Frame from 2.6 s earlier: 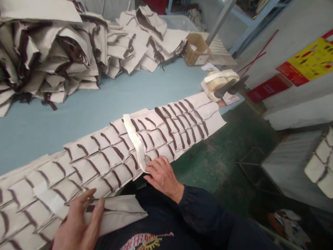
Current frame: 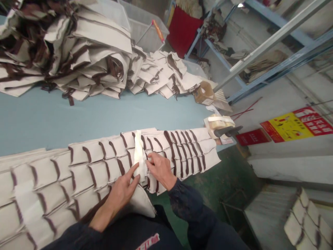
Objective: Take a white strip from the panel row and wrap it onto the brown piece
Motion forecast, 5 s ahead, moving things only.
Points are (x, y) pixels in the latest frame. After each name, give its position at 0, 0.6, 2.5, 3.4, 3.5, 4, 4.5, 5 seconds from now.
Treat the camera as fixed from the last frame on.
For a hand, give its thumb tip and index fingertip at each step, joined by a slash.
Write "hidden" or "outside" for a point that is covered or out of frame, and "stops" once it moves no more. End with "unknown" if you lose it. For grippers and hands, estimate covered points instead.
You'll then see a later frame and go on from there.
brown and beige fabric piece: (137, 200) (140, 203) outside hidden hidden hidden hidden hidden
white strip: (144, 161) (142, 161) outside hidden hidden hidden hidden hidden
left hand: (138, 174)/(138, 165) (137, 178)/(139, 165) outside/(107, 234) unknown

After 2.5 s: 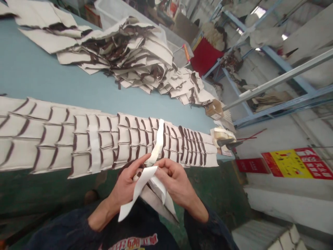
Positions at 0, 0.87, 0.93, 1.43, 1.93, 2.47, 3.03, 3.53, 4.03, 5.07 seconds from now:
brown and beige fabric piece: (152, 194) outside outside (61, 231) outside outside outside outside outside outside
white strip: (144, 179) (67, 238) (71, 234) outside outside (93, 246) (104, 232) (83, 245) (110, 225) outside
left hand: (146, 178)/(147, 158) (62, 236)/(76, 230) (70, 233)/(82, 230) outside/(113, 231) outside outside (104, 248)/(113, 249) (92, 236)/(104, 237) (69, 229)/(97, 223) unknown
right hand: (149, 169)/(152, 176) (92, 204)/(100, 209) (97, 203)/(104, 208) (125, 230)/(116, 223) outside outside (111, 214)/(90, 233) outside (113, 212)/(109, 210) outside

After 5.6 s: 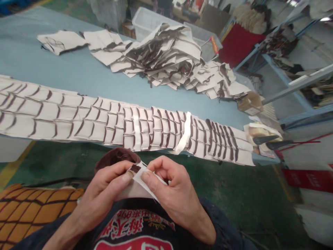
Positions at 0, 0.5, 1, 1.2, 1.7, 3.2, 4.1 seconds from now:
brown and beige fabric piece: (131, 182) (126, 183) (128, 186) (129, 185) (130, 182) (132, 176) (117, 182)
white strip: (145, 180) (141, 180) (139, 175) (140, 174) (140, 172) (141, 181) (125, 180)
left hand: (135, 172)/(136, 184) (131, 168)/(134, 181) (132, 169)/(135, 180) (132, 168)/(134, 178) (134, 171)/(134, 178) (138, 175)/(135, 186) (117, 164)/(117, 175)
right hand: (138, 173)/(144, 180) (135, 169)/(142, 177) (138, 168)/(143, 175) (138, 167)/(143, 174) (136, 165)/(143, 172) (135, 169)/(142, 175) (119, 173)/(118, 172)

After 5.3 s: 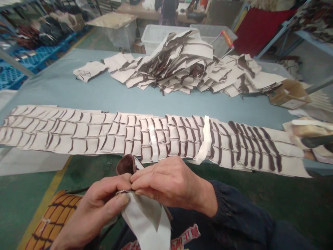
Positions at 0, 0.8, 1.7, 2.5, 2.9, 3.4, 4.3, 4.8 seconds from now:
brown and beige fabric piece: (138, 205) (135, 196) (137, 207) (139, 220) (148, 222) (154, 225) (154, 216) (154, 213)
white strip: (152, 219) (142, 216) (149, 211) (152, 227) (162, 226) (168, 230) (167, 225) (171, 234)
left hand: (133, 192)/(128, 206) (136, 180)/(134, 195) (140, 183)/(143, 185) (139, 196)/(141, 206) (148, 196)/(150, 201) (151, 195)/(156, 198) (145, 197)/(159, 195) (143, 195)/(145, 209)
right hand: (134, 195)/(130, 189) (143, 174)/(139, 180) (144, 188)/(142, 179) (134, 214)/(146, 200) (144, 206)/(154, 198) (143, 217)/(161, 199) (159, 196)/(159, 195) (166, 206)/(162, 209)

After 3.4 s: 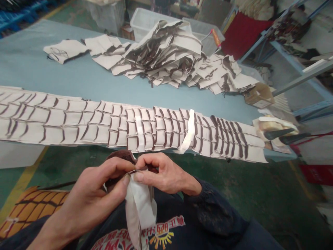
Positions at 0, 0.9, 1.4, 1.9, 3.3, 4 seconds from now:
brown and beige fabric piece: (132, 198) (134, 193) (133, 189) (129, 195) (142, 208) (127, 163)
white strip: (145, 201) (146, 200) (148, 204) (144, 211) (168, 231) (153, 160)
left hand: (131, 174)/(136, 176) (125, 179)/(140, 175) (123, 174)/(125, 187) (129, 182)/(119, 197) (146, 213)/(139, 231) (139, 164)/(145, 171)
right hand: (121, 191)/(141, 178) (139, 175)/(139, 176) (145, 182)/(141, 185) (141, 185)/(135, 192) outside/(159, 205) (145, 167)/(146, 160)

